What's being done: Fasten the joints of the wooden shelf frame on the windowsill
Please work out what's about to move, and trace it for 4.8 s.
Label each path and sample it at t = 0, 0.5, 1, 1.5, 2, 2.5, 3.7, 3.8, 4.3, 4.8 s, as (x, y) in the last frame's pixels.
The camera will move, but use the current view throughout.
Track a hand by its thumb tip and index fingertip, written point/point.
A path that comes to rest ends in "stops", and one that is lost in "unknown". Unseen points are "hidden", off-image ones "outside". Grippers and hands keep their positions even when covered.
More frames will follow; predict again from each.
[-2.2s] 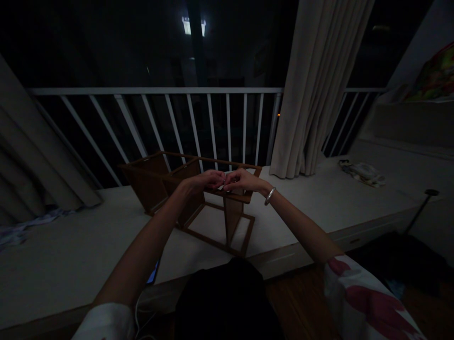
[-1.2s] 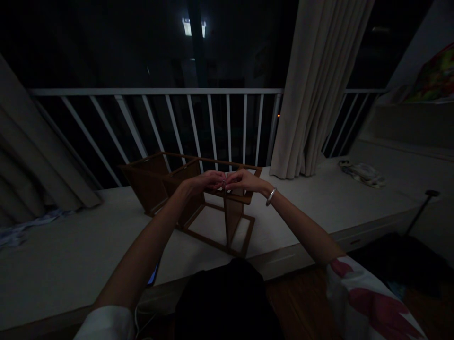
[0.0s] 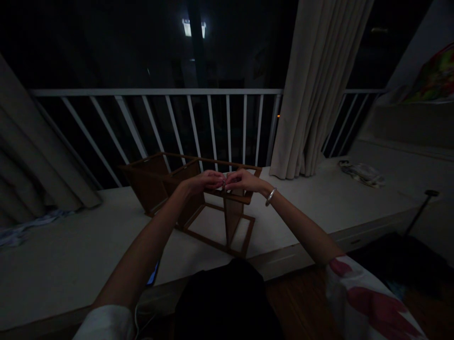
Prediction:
left hand: (223, 180)/(224, 185) (224, 177)/(224, 184) (229, 177)/(224, 185) (229, 175)/(225, 184) (229, 181)/(226, 188) (227, 188)/(227, 184) (231, 184)/(225, 186) (230, 184)/(224, 187) (231, 182)/(227, 190) (232, 172)/(227, 184)

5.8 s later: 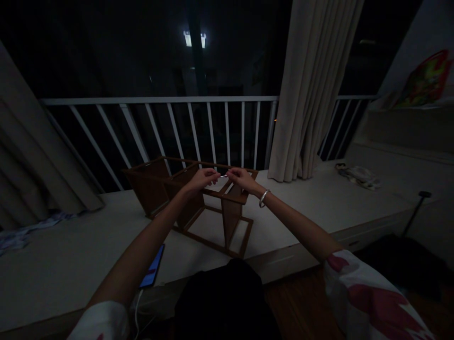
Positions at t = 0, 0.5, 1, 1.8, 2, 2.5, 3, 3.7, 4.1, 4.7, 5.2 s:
small metal hex key: (223, 176) (221, 186) (219, 184) (218, 191) (220, 190) (220, 190) (219, 190) (220, 191) (222, 191) (221, 190) (218, 189)
left hand: (220, 175)/(219, 179) (219, 182)/(220, 182) (216, 184)/(219, 182) (215, 187)/(218, 189) (218, 189)/(221, 190) (218, 190)/(221, 190) (218, 192)/(219, 194) (218, 195)/(217, 197) (220, 195)/(217, 198) (220, 193)/(220, 196) (217, 187)/(216, 191)
right hand: (228, 174)/(226, 177) (220, 184)/(221, 188) (219, 188)/(217, 186) (224, 193)/(220, 191) (225, 194)/(221, 192) (225, 196)/(222, 193) (228, 196)/(224, 196) (229, 196)/(223, 196) (228, 194)/(224, 194) (226, 194)/(224, 194) (221, 193)/(223, 191)

